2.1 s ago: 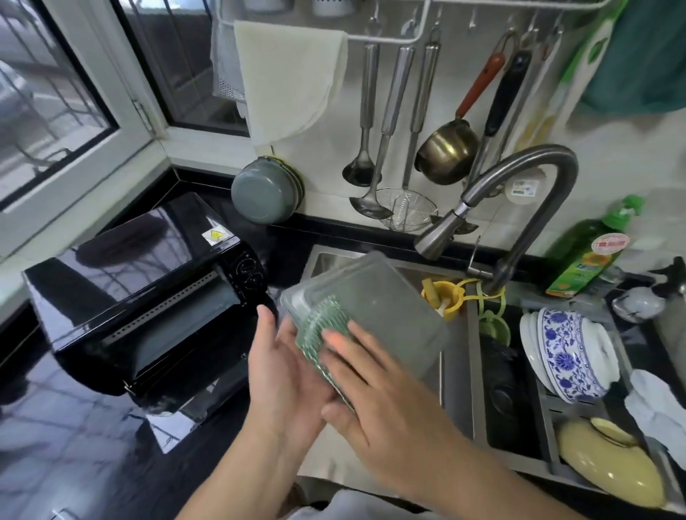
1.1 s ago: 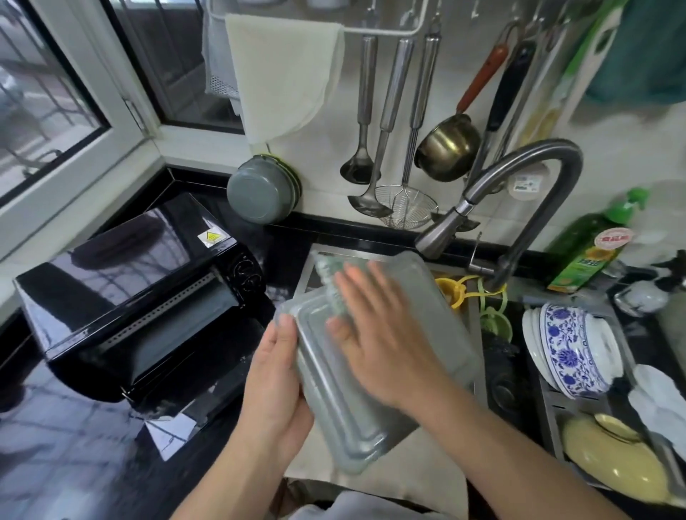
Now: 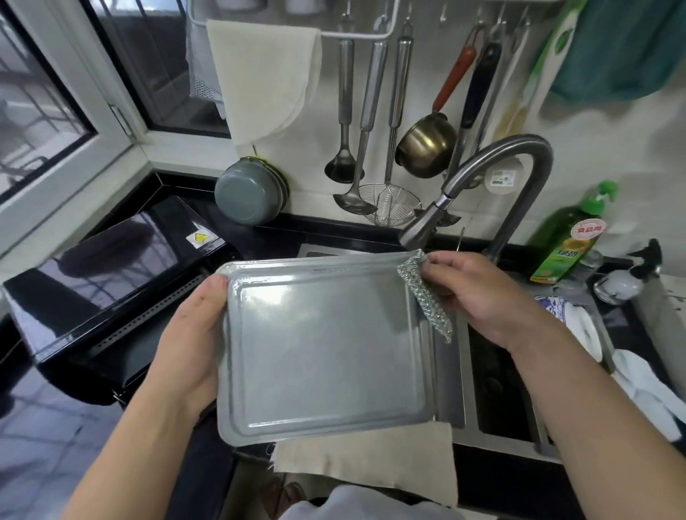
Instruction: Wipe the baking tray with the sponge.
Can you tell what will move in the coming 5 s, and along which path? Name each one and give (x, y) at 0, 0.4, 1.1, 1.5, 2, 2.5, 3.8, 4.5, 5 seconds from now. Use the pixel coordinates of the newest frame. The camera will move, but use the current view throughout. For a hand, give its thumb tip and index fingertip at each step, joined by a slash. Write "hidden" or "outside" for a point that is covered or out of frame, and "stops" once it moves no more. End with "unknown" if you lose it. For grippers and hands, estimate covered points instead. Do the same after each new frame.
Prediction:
gray metal baking tray: (327, 348) (301, 316) (329, 289) (296, 279) (323, 281) (344, 294) (393, 358) (324, 338) (312, 308)
green mesh sponge: (426, 292) (411, 338) (424, 299) (327, 370) (383, 323) (309, 345) (322, 298) (397, 307) (331, 378)
left hand: (230, 276)/(254, 281) (204, 293)/(227, 288) (230, 302)/(250, 287) (222, 306)/(235, 288) (234, 303)/(252, 284) (251, 305)/(271, 293) (299, 307)/(329, 300) (240, 315)/(263, 306) (277, 317)/(292, 326)
right hand: (413, 265)/(400, 272) (410, 314)/(395, 321) (419, 275)/(406, 269) (343, 340)/(322, 347) (397, 294)/(376, 298) (312, 381)/(302, 327) (320, 326)/(309, 291) (397, 313)/(414, 281) (323, 379)/(311, 372)

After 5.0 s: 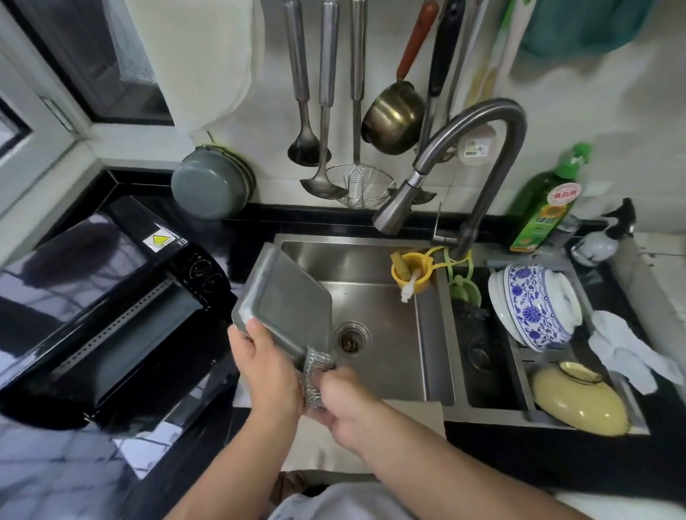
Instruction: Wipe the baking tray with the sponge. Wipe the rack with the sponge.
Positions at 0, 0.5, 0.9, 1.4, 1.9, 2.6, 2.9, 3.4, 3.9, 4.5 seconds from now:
gray metal baking tray: (287, 306) (331, 302) (320, 327) (322, 341) stops
green mesh sponge: (315, 375) (431, 358) (423, 361) (392, 351) outside outside (265, 464) (340, 348) (359, 316) (360, 356)
wire oven rack: hidden hidden hidden outside outside outside outside (252, 325) (292, 316) (278, 329)
left hand: (249, 320)/(266, 328) (323, 330)/(328, 326) (337, 366)/(345, 355) (344, 369)/(353, 370) outside outside outside (152, 400)/(161, 383) (225, 355)/(219, 318) (228, 377)/(219, 339)
right hand: (307, 377)/(293, 371) (433, 361)/(430, 348) (426, 361)/(421, 344) (395, 354)/(387, 337) (218, 516)/(197, 497) (236, 511)/(223, 508) (274, 441)/(262, 441) (338, 354)/(329, 338) (352, 319)/(348, 304) (354, 355)/(350, 345)

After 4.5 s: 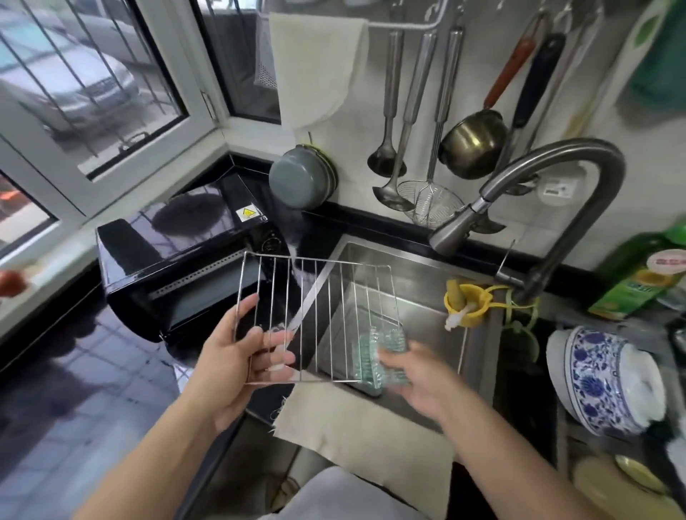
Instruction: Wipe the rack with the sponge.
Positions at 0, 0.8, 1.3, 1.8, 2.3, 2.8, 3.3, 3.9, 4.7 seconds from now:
green mesh sponge: (379, 357) (393, 347) (330, 378) (371, 370) (369, 384) (366, 382) (364, 379) (407, 310) (372, 331)
wire oven rack: (319, 317) (323, 305) (295, 289) (309, 323) (314, 343) (321, 350) (321, 354) (336, 278) (313, 297)
left hand: (262, 332)/(264, 299) (265, 313)/(266, 293) (257, 319)/(283, 309) (255, 304)/(278, 316) (259, 317)/(281, 331) (264, 320)/(284, 335) (268, 312)/(288, 331) (302, 348)/(302, 330) (280, 321)/(309, 317)
right hand: (373, 354)/(373, 345) (388, 340)/(387, 333) (318, 376)/(322, 365) (365, 366)/(358, 356) (359, 377)/(354, 365) (356, 379)/(355, 368) (353, 378)/(351, 371) (409, 300)/(402, 301) (366, 326)/(371, 323)

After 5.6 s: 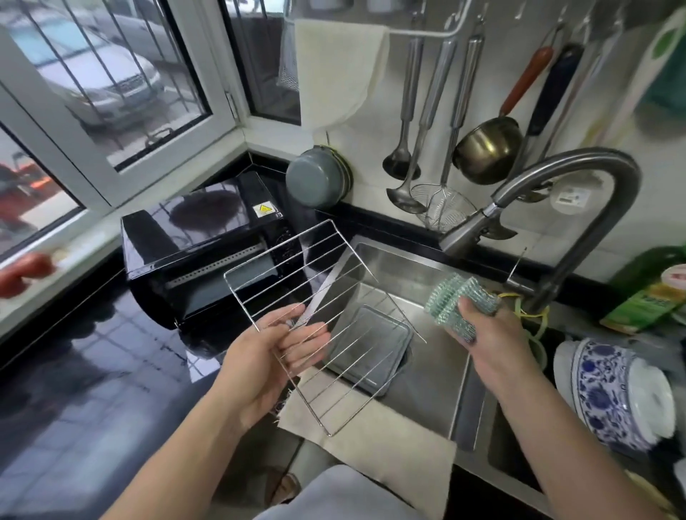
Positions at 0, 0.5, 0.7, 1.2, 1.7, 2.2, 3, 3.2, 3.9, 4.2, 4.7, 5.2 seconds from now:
green mesh sponge: (460, 305) (342, 339) (335, 339) (341, 377) (385, 315) (370, 333) (367, 329) (362, 343) (347, 336) (369, 325) (393, 292) (371, 335)
wire oven rack: (325, 322) (348, 346) (345, 341) (329, 357) (329, 323) (331, 352) (331, 344) (334, 352) (331, 354) (327, 346) (318, 343) (295, 304)
left hand: (287, 330)/(305, 312) (316, 334)/(339, 318) (309, 317)/(339, 314) (284, 289)/(331, 292) (301, 277)/(324, 293) (287, 294)/(296, 313) (272, 290)/(300, 306) (277, 293)/(304, 313) (276, 294)/(301, 314) (269, 289)/(295, 309) (258, 282)/(277, 300) (214, 272)/(240, 282)
right hand: (458, 300)/(460, 295) (358, 343)/(335, 290) (330, 341)/(335, 293) (334, 319)/(317, 292) (403, 300)/(394, 312) (396, 290)/(358, 304) (367, 333)/(357, 305) (358, 336)/(349, 318) (356, 345)/(341, 320) (359, 328)/(362, 304) (401, 276)/(390, 264) (428, 292)/(376, 299)

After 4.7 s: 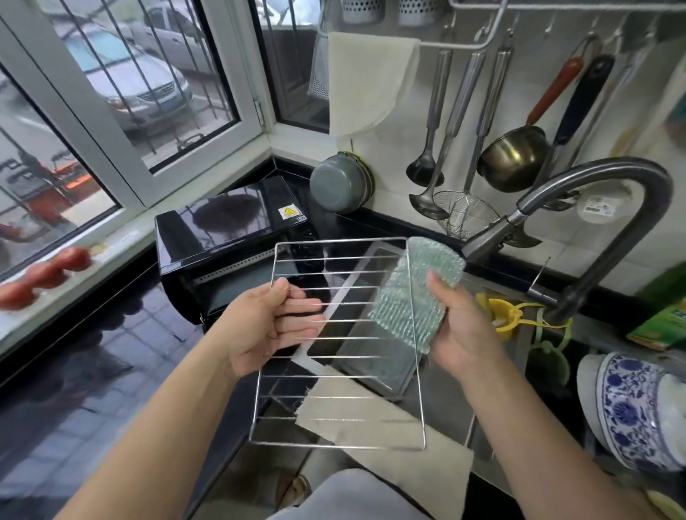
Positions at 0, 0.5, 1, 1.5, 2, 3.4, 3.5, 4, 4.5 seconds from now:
green mesh sponge: (416, 294) (394, 334) (396, 360) (393, 314) (407, 321) (370, 281) (392, 266) (330, 328) (369, 292)
wire oven rack: (341, 341) (319, 303) (336, 321) (342, 315) (366, 327) (345, 309) (342, 309) (369, 331) (346, 307)
left hand: (285, 280)/(303, 297) (245, 269)/(268, 279) (269, 277)/(291, 291) (276, 270)/(296, 286) (310, 276)/(322, 295) (282, 282)/(312, 294) (277, 280)/(309, 291) (308, 295)/(345, 297) (283, 294)/(319, 287)
right hand: (424, 278)/(413, 267) (451, 294)/(398, 300) (398, 368)/(383, 353) (390, 318)/(380, 309) (406, 324)/(396, 317) (373, 305)/(377, 265) (400, 280)/(400, 249) (336, 319)/(334, 272) (375, 308)/(375, 274)

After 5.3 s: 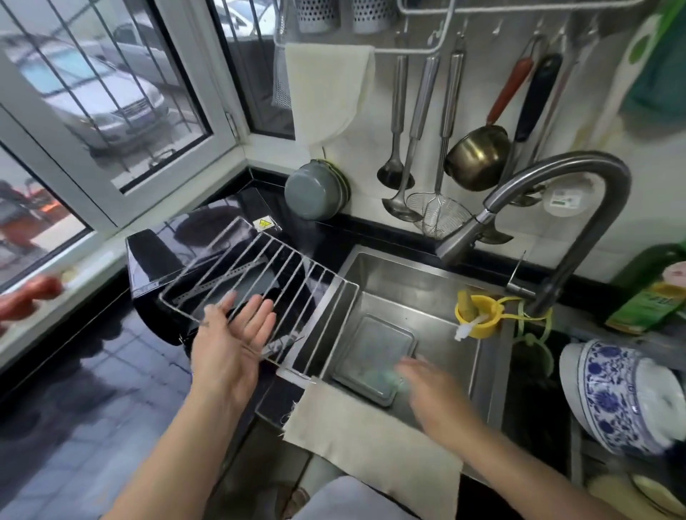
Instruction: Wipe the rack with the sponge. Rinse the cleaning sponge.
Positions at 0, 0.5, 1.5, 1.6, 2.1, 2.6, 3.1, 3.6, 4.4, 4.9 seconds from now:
green mesh sponge: (399, 375) (396, 331) (375, 298) (316, 339) (331, 357) (446, 385) (447, 395) (447, 398) (357, 369) (345, 380)
wire oven rack: (260, 300) (338, 363) (342, 352) (350, 350) (298, 329) (373, 304) (378, 331) (386, 338) stops
left hand: (211, 304)/(241, 292) (298, 369)/(325, 362) (287, 330)/(310, 319) (299, 326)/(323, 319) (244, 329)/(261, 316) (374, 311)/(374, 327) (391, 358)/(397, 346) (398, 382)/(400, 373) (332, 355)/(345, 353) (333, 363)/(342, 360)
right hand: (412, 378)/(391, 367) (389, 331)/(379, 323) (370, 321)/(372, 282) (312, 379)/(306, 326) (341, 394)/(330, 349) (461, 373)/(450, 372) (459, 383)/(455, 385) (455, 386)/(450, 385) (390, 363)/(387, 363) (433, 378)/(432, 364)

